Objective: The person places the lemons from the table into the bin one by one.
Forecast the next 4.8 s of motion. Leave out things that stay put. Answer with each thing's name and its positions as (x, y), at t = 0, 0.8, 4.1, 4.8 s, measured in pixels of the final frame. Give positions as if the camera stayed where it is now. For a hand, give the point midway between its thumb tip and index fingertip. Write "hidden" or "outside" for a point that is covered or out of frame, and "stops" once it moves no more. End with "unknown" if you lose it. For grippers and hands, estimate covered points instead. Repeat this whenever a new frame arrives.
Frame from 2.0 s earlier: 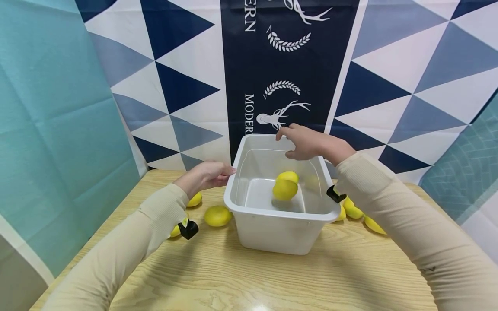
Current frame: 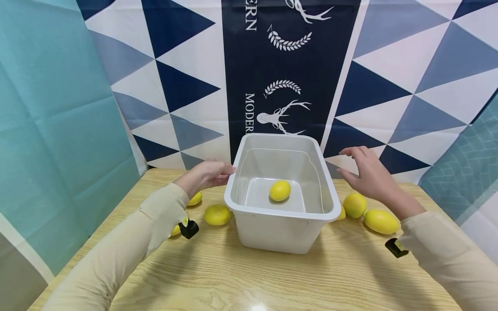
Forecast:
yellow lemon: (340, 213) (340, 213) hidden (335, 222)
right hand: (348, 163) (347, 176) (331, 216) (336, 223)

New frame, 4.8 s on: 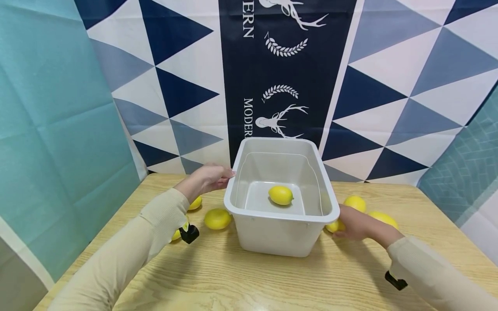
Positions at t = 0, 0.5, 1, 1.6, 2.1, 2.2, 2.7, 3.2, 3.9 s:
yellow lemon: (335, 225) (336, 228) (337, 232) (340, 235) (343, 232) (343, 231) (346, 229) (348, 224) (349, 216)
right hand: (336, 225) (337, 227) (339, 234) (340, 237) (345, 234) (345, 233) (347, 231) (351, 226) (350, 219)

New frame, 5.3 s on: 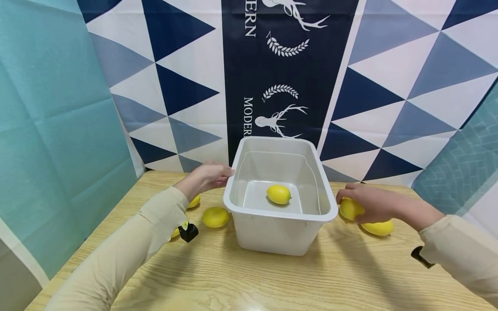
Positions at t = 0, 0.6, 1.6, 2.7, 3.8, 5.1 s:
yellow lemon: (352, 208) (355, 200) (353, 185) (345, 176) (334, 168) (308, 161)
right hand: (352, 216) (356, 208) (352, 193) (341, 183) (328, 174) (299, 165)

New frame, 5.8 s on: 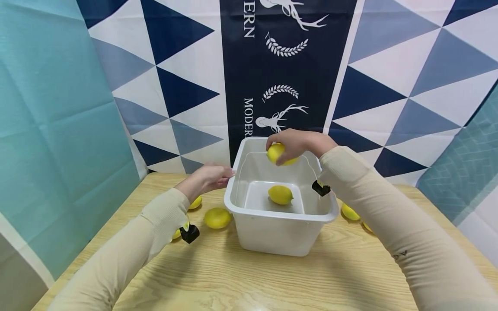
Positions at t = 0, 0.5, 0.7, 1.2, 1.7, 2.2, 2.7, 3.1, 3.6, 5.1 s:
yellow lemon: (281, 155) (277, 157) (257, 184) stops
right hand: (281, 158) (276, 160) (275, 157) (280, 162) (289, 171) (309, 168) (330, 168) (346, 167) (366, 179) (380, 224)

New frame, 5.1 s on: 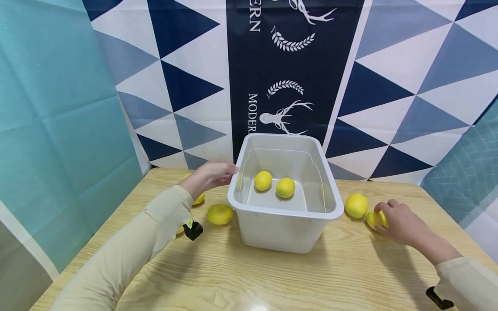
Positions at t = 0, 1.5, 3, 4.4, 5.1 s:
yellow lemon: (380, 221) (380, 220) (380, 225) (372, 220) (369, 210)
right hand: (385, 222) (384, 222) (381, 229) (374, 222) (372, 214)

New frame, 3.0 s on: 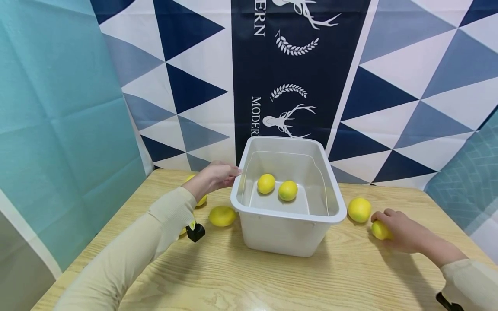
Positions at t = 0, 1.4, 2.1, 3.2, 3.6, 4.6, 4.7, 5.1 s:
yellow lemon: (383, 230) (375, 226) (373, 215) (369, 206) (370, 203) (369, 190) (369, 189) (368, 183)
right hand: (384, 234) (377, 227) (375, 219) (372, 211) (372, 208) (371, 196) (371, 195) (371, 190)

